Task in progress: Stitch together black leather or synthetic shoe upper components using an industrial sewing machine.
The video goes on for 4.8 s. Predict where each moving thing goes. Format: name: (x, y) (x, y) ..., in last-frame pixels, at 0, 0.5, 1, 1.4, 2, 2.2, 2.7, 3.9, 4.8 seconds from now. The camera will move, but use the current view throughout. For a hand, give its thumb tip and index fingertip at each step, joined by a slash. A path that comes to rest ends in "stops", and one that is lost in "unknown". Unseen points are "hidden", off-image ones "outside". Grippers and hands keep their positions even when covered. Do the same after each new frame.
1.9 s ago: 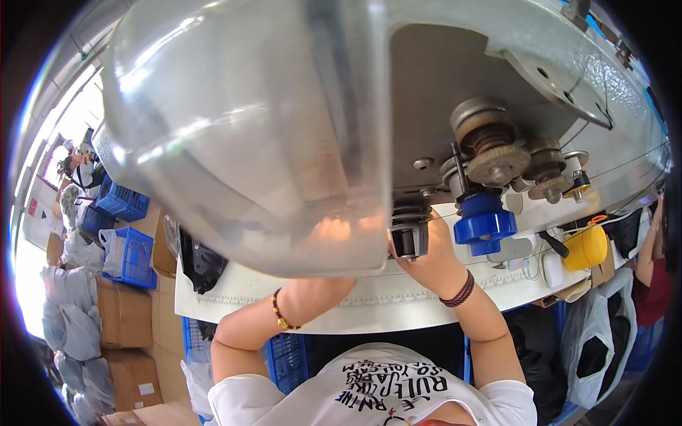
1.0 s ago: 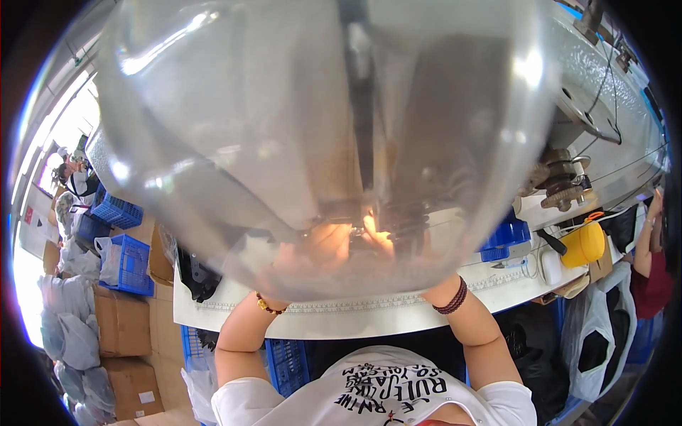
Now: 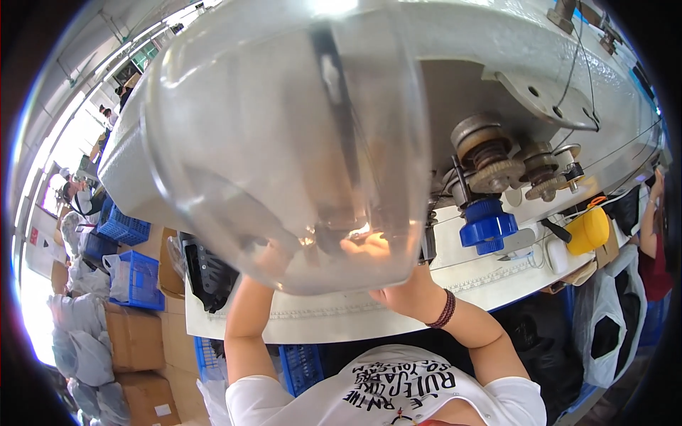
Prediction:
black and grey shoe upper with heel tab: hidden (365, 284) (377, 285) (380, 279) hidden hidden hidden hidden (390, 249)
left hand: (305, 228)/(316, 219) (342, 258)/(353, 237) (349, 260)/(354, 248) (342, 262)/(349, 243) (355, 270)/(350, 239) (368, 269)/(355, 249) (370, 262)/(361, 253) (374, 260)/(383, 250) (357, 265)/(359, 254)
right hand: (361, 269)/(355, 250) (384, 255)/(375, 234) (384, 248)/(383, 235) (386, 248)/(385, 231) (400, 243)/(396, 232) (402, 236)/(398, 221) (407, 238)/(402, 212) (400, 227)/(396, 194) (400, 246)/(396, 237)

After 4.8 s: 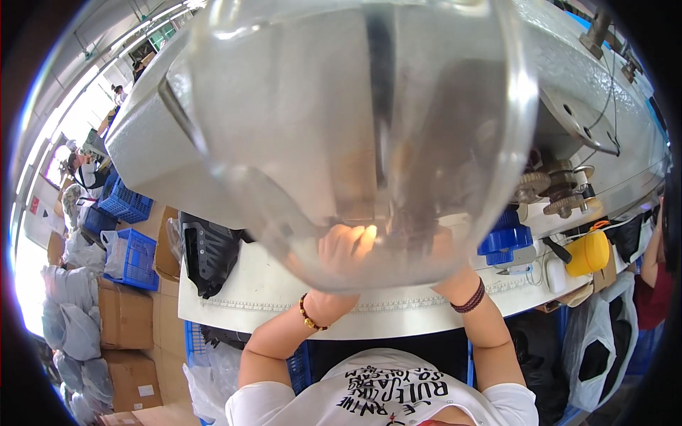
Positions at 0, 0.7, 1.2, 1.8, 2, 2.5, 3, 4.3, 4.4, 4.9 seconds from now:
black and grey shoe upper with heel tab: (392, 251) (395, 265) (397, 274) (386, 274) (378, 273) (377, 274) (379, 271) (384, 281) (388, 282) (390, 284)
left hand: (358, 264)/(361, 253) (364, 269)/(376, 253) (363, 265)/(377, 248) (359, 262)/(356, 262) (349, 261)/(350, 260) (338, 254)/(344, 246) (339, 257)/(355, 246) (336, 271)/(347, 263) (338, 267)/(346, 260) (336, 255)/(347, 244)
right hand: (402, 250)/(399, 240) (390, 274)/(389, 269) (405, 250)/(404, 237) (394, 260)/(396, 249) (391, 262)/(395, 257) (395, 266)/(392, 258) (395, 258)/(392, 253) (402, 265)/(395, 261) (404, 260)/(398, 254) (403, 244)/(400, 243)

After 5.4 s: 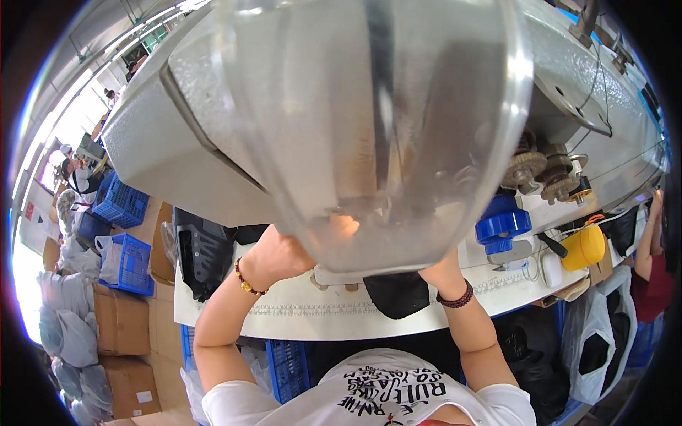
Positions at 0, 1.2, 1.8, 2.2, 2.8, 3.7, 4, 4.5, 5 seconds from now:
black and grey shoe upper with heel tab: (395, 286) hidden hidden (434, 223) (414, 284) (365, 305) (335, 294) (249, 293) (206, 248)
left hand: (328, 239)/(349, 228) (343, 258)/(346, 240) (344, 250)/(348, 231) (393, 294)/(401, 265) (363, 280)/(405, 255) (380, 316)/(361, 271) (330, 305)/(322, 262) (195, 328)/(217, 302) (182, 257)/(179, 255)
right hand: (399, 237)/(403, 231) (398, 243)/(399, 213) (401, 235)/(399, 210) (444, 204)/(441, 193) (464, 300)/(466, 289) (423, 268)/(414, 267) (425, 298)/(402, 328) (304, 301)/(288, 267) (331, 292)/(323, 270)

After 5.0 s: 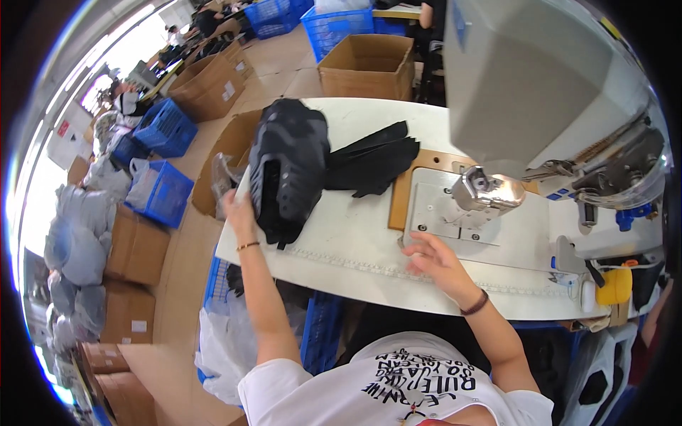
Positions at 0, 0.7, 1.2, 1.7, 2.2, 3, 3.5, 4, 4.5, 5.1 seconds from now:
black and grey shoe upper: hidden hidden (559, 310) (469, 252) (469, 271) (449, 245) (445, 239) (460, 236) (464, 239) (465, 244)
black heel panel: (371, 160) (380, 161) (405, 180) (439, 222) hidden hidden (405, 210) (410, 201) (413, 206) (408, 201)
left hand: (243, 188)/(239, 187) (374, 167)/(370, 155) (384, 187)/(380, 157) (452, 229)/(467, 213) (455, 220)/(472, 205) (457, 229)/(471, 219) (459, 222)/(477, 210) (449, 220)/(473, 206) (452, 209)/(473, 197) (442, 213)/(468, 202)
right hand: (416, 259)/(411, 236) (551, 357)/(561, 352) (573, 335)/(582, 327) (490, 247)/(489, 226) (488, 256)/(490, 238) (484, 248)/(483, 228) (491, 241)/(486, 220) (493, 238)/(488, 221) (493, 239)/(488, 221) (503, 234)/(495, 213)

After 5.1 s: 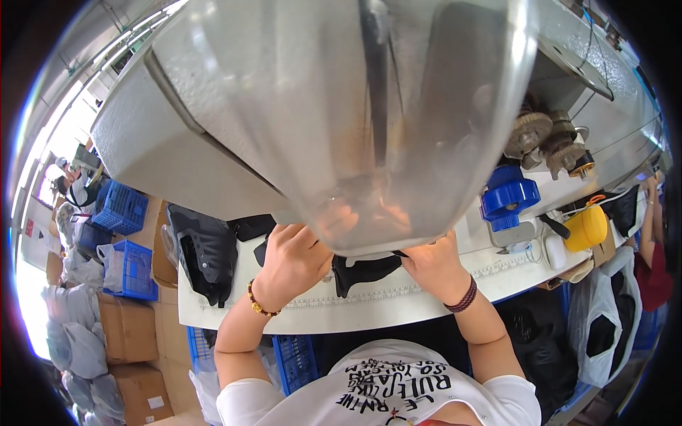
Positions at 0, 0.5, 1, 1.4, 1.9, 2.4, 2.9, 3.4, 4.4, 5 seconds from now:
black and grey shoe upper: (355, 266) (350, 266) (370, 260) (387, 255) (368, 248) (370, 263) (372, 264) (379, 257) (386, 255) hidden
black heel panel: (266, 253) (268, 264) (288, 278) (318, 285) (339, 250) (346, 245) (340, 230) (334, 255) hidden hidden
left hand: (324, 242)/(344, 224) (331, 244)/(347, 224) (343, 242)/(350, 233) (372, 242)/(360, 244) (345, 264)/(353, 235) (341, 268)/(361, 247) (344, 272)/(353, 261) (347, 246)/(343, 226) (359, 256)/(365, 246) (359, 245)/(364, 235)
right hand: (400, 241)/(378, 225) (404, 241)/(385, 228) (407, 218)/(398, 202) (400, 216)/(396, 186) (382, 257)/(386, 219) (383, 270)/(387, 250) (385, 263)/(389, 251) (388, 255)/(389, 227) (395, 245)/(395, 234) (391, 232)/(390, 218)

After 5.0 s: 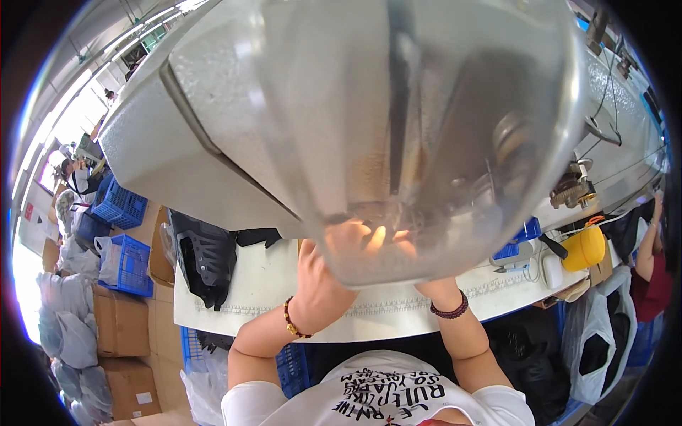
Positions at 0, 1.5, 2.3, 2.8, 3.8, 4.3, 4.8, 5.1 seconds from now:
left hand: (359, 258)/(365, 249) (356, 264)/(364, 246) (347, 249)/(342, 228) (347, 254)/(355, 240) (337, 256)/(350, 238) (343, 260)/(355, 247) (349, 253)/(348, 245) (346, 244)/(351, 236)
right hand: (391, 247)/(391, 234) (418, 239)/(412, 224) (413, 255)/(410, 245) (406, 255)/(397, 240) (392, 261)/(396, 227) (387, 263)/(385, 245) (376, 263)/(374, 241) (376, 255)/(376, 226)

